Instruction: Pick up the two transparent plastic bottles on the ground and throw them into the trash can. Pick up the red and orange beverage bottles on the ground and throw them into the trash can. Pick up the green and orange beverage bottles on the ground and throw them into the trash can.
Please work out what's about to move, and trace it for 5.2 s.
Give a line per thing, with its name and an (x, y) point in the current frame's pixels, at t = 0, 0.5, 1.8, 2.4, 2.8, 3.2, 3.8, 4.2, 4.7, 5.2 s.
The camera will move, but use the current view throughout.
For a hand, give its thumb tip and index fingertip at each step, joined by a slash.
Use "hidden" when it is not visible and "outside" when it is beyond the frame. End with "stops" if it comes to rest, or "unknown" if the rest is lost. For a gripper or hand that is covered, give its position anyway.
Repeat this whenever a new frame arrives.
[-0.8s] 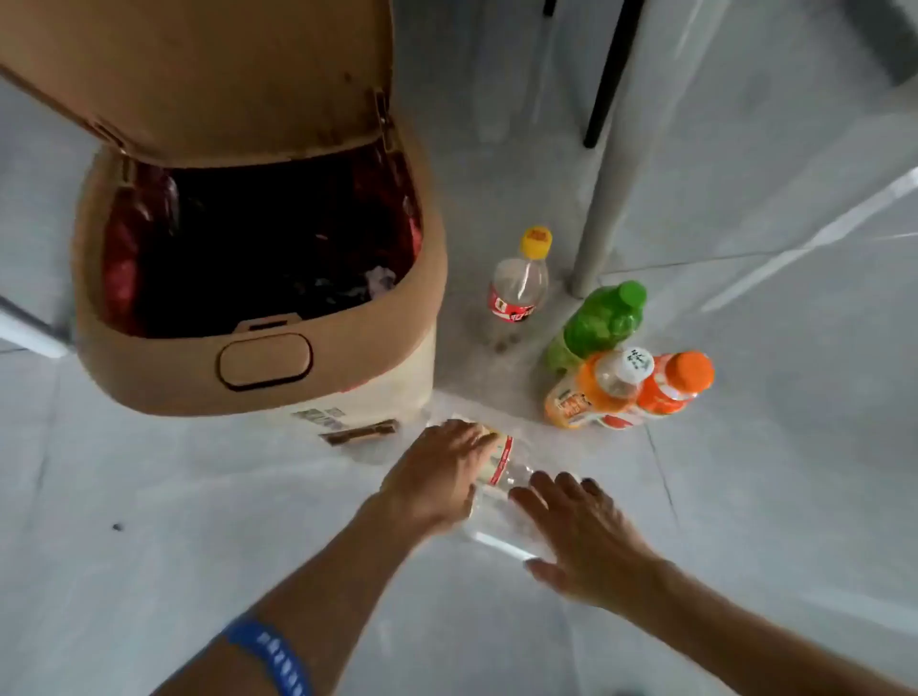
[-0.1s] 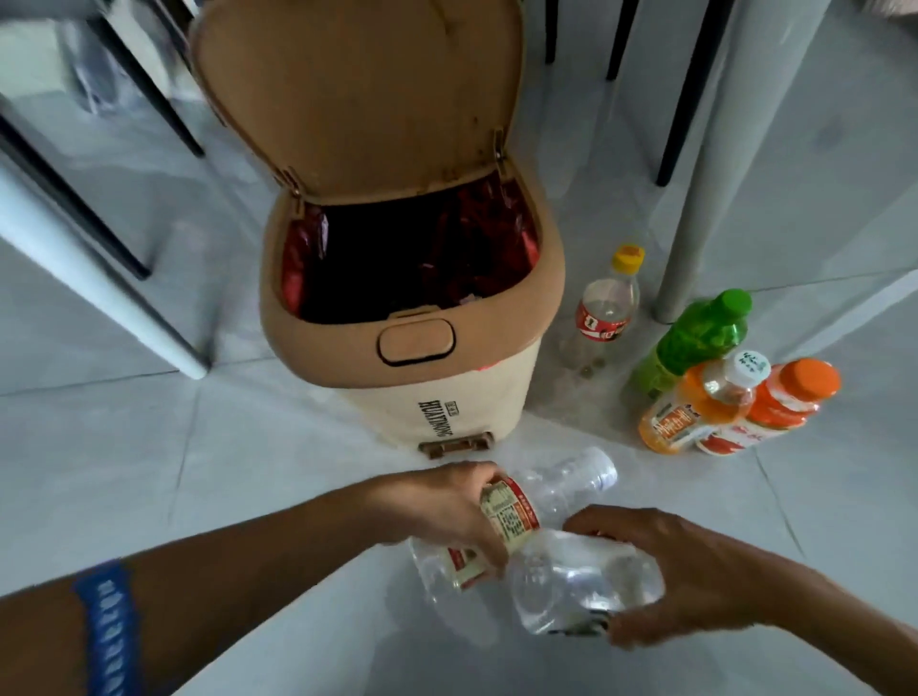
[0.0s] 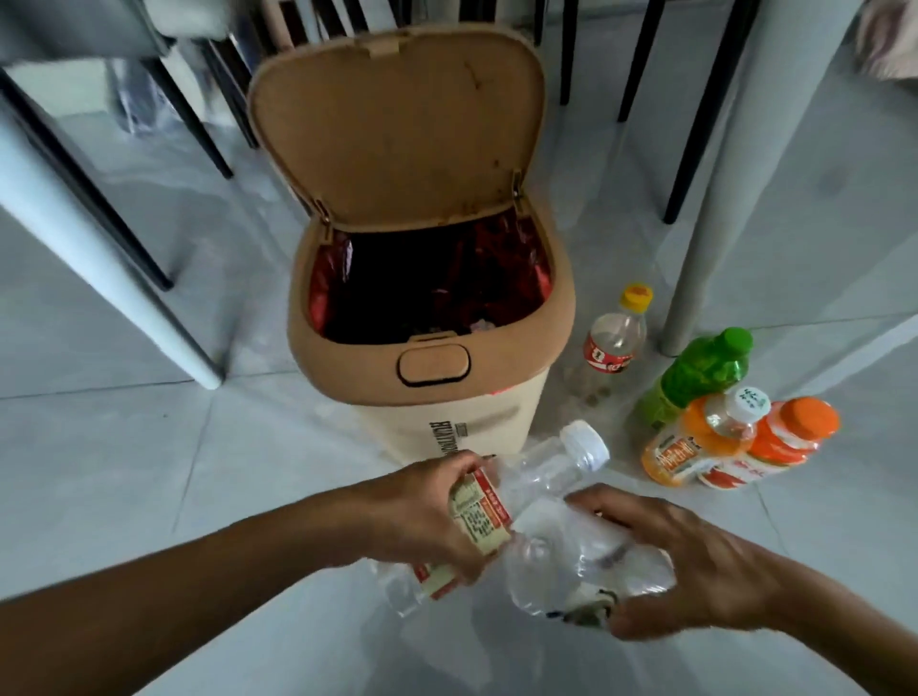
clear bottle with red and cream label: (485, 514) (371, 138) (403, 277) stops
clear square bottle with bird label: (585, 571) (606, 74) (457, 293) stops
red-label cola bottle with yellow cap: (611, 346) hidden hidden (640, 94) (465, 232) (379, 300) (376, 314) (382, 309) stops
orange drink bottle with white cap: (700, 438) hidden (709, 438) (652, 329) (575, 275) (462, 195) (487, 292) (503, 292) stops
green soda bottle: (696, 376) (696, 376) (696, 376) (696, 376) (696, 376) (696, 376) (696, 376) (696, 376) (712, 403) (749, 117)
orange and white bottle with orange cap: (769, 445) (769, 445) (769, 445) (769, 445) (769, 445) (769, 445) (769, 445) (769, 445) (772, 445) (802, 222)
left hand: (481, 577)/(501, 483) (392, 232)/(344, 48) (648, 347)/(667, 308) outside unknown
right hand: (602, 611)/(557, 490) (680, 103)/(641, 56) (738, 408)/(710, 387) (692, 264)/(706, 234) unknown

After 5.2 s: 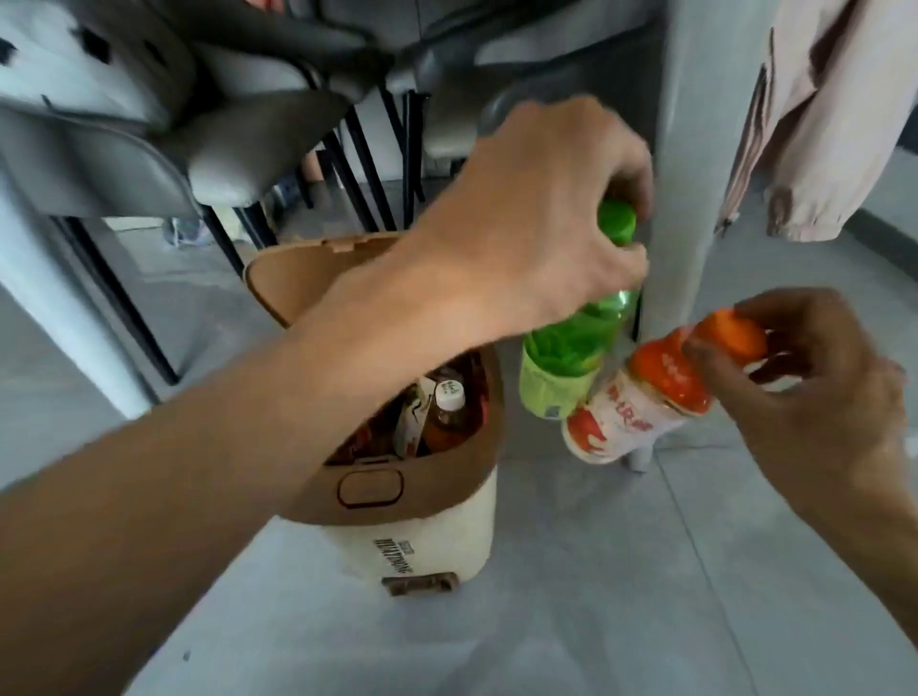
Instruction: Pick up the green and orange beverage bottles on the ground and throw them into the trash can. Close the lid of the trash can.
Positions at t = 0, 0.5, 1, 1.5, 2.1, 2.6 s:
green soda bottle: (577, 327) (309, 423) (299, 462) (299, 462) hidden hidden
orange and white bottle with orange cap: (657, 390) (380, 346) (368, 417) (415, 426) hidden hidden
brown trash can lid: (327, 276) (327, 276) (327, 276) (327, 276) (330, 375) (343, 394)
left hand: (659, 246)/(647, 219) (327, 400)/(332, 378) (322, 384)/(334, 358) (312, 298)/(310, 297) (284, 393)/(286, 408) (297, 467)/(300, 470)
right hand: (692, 346)/(741, 316) (382, 277)/(417, 237) (347, 396)/(374, 368) (407, 368)/(404, 361) (425, 390)/(431, 396) (403, 460)/(422, 456)

